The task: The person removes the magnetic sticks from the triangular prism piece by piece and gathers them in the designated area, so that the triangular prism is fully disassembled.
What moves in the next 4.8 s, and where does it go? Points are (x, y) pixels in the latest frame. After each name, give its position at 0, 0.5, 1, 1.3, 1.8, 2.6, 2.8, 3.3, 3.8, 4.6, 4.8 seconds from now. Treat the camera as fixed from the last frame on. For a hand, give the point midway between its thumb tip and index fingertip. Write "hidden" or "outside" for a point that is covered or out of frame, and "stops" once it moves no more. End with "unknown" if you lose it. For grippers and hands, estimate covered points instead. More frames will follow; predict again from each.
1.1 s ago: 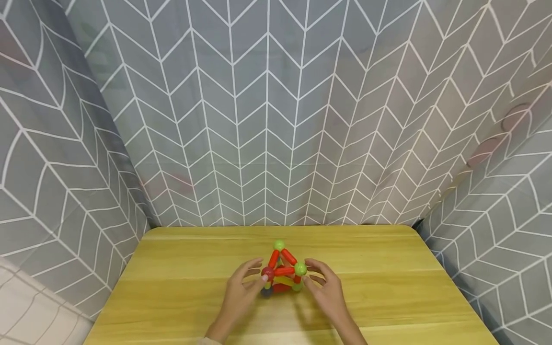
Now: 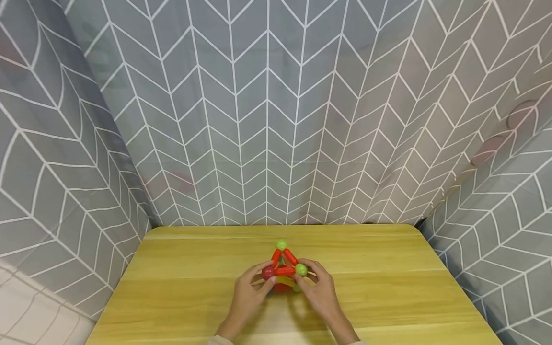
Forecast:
green magnetic ball: (301, 270) (301, 272) (300, 271) (300, 269) (299, 267) (304, 266) (304, 267) (307, 269) (313, 269) (310, 270) (308, 270)
right hand: (292, 271) (293, 271) (293, 269) (292, 269) (291, 269) (298, 267) (298, 268) (300, 269) (308, 270) (305, 273) (304, 273)

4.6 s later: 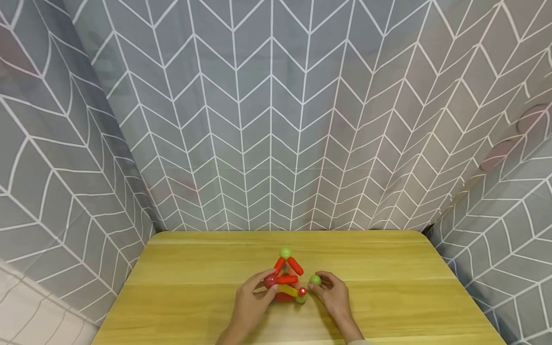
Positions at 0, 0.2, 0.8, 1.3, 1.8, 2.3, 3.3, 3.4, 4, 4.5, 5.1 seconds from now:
green magnetic ball: (315, 281) (314, 280) (312, 279) (313, 299) (313, 299) (313, 299) (313, 299) (313, 299) (313, 299) hidden hidden
right hand: (310, 281) (308, 281) (309, 278) (311, 277) (312, 277) (311, 273) (290, 267) stops

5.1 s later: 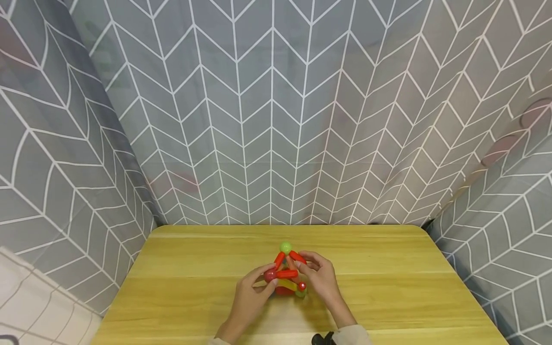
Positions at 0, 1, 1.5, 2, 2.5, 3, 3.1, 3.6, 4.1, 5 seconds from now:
short red magnetic stick: (298, 258) (295, 262) (312, 272) (313, 275) (311, 277) (311, 279) stops
right hand: (294, 259) (291, 264) (308, 274) (309, 278) (307, 280) (306, 283) stops

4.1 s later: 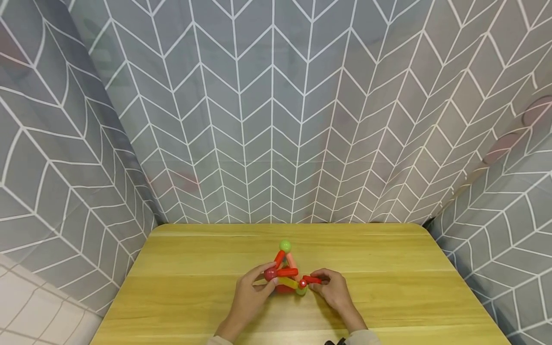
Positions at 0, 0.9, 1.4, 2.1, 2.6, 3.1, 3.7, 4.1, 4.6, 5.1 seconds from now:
right hand: (307, 284) (309, 285) (309, 284) (309, 281) (307, 269) (287, 272) (278, 279) (272, 282) stops

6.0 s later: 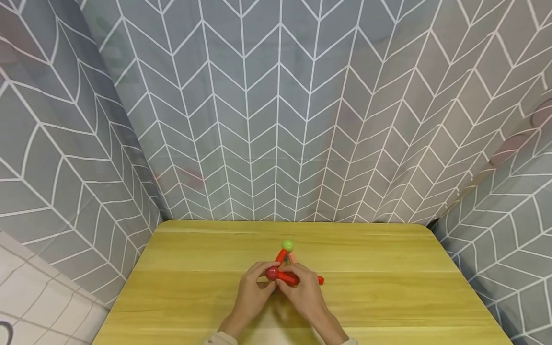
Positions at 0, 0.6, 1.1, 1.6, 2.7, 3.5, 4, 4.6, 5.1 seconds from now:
magnetic stick-and-ball prism: (285, 273) (283, 274) (284, 273) (283, 276) (283, 275) (279, 273) (278, 274) (277, 277) (277, 283)
short red magnetic stick: (288, 277) (291, 274) (315, 266) (322, 274) (316, 284) stops
green magnetic ball: (288, 245) (288, 245) (288, 245) (288, 245) (288, 245) (282, 244) (284, 245) (286, 251) (289, 257)
left hand: (277, 273) (277, 273) (274, 273) (273, 276) (274, 275) (269, 268) (269, 266) (267, 267) (268, 272)
right hand: (274, 279) (277, 274) (302, 263) (311, 272) (311, 287) (308, 289) (309, 285) (313, 285) (314, 283)

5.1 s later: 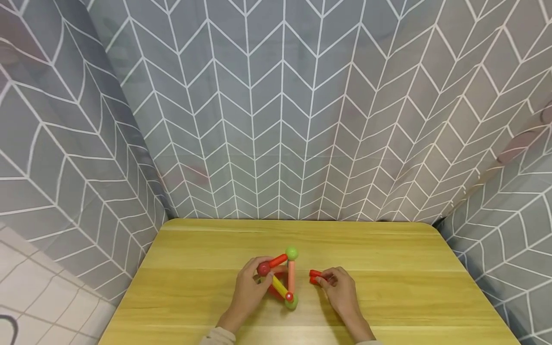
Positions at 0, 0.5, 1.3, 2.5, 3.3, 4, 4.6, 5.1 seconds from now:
green magnetic ball: (292, 253) (293, 254) (295, 256) (300, 265) (300, 266) (300, 265) (304, 262) (319, 257)
right hand: (317, 280) (311, 269) (293, 259) (292, 269) (292, 270) (293, 268) (296, 263) (312, 258)

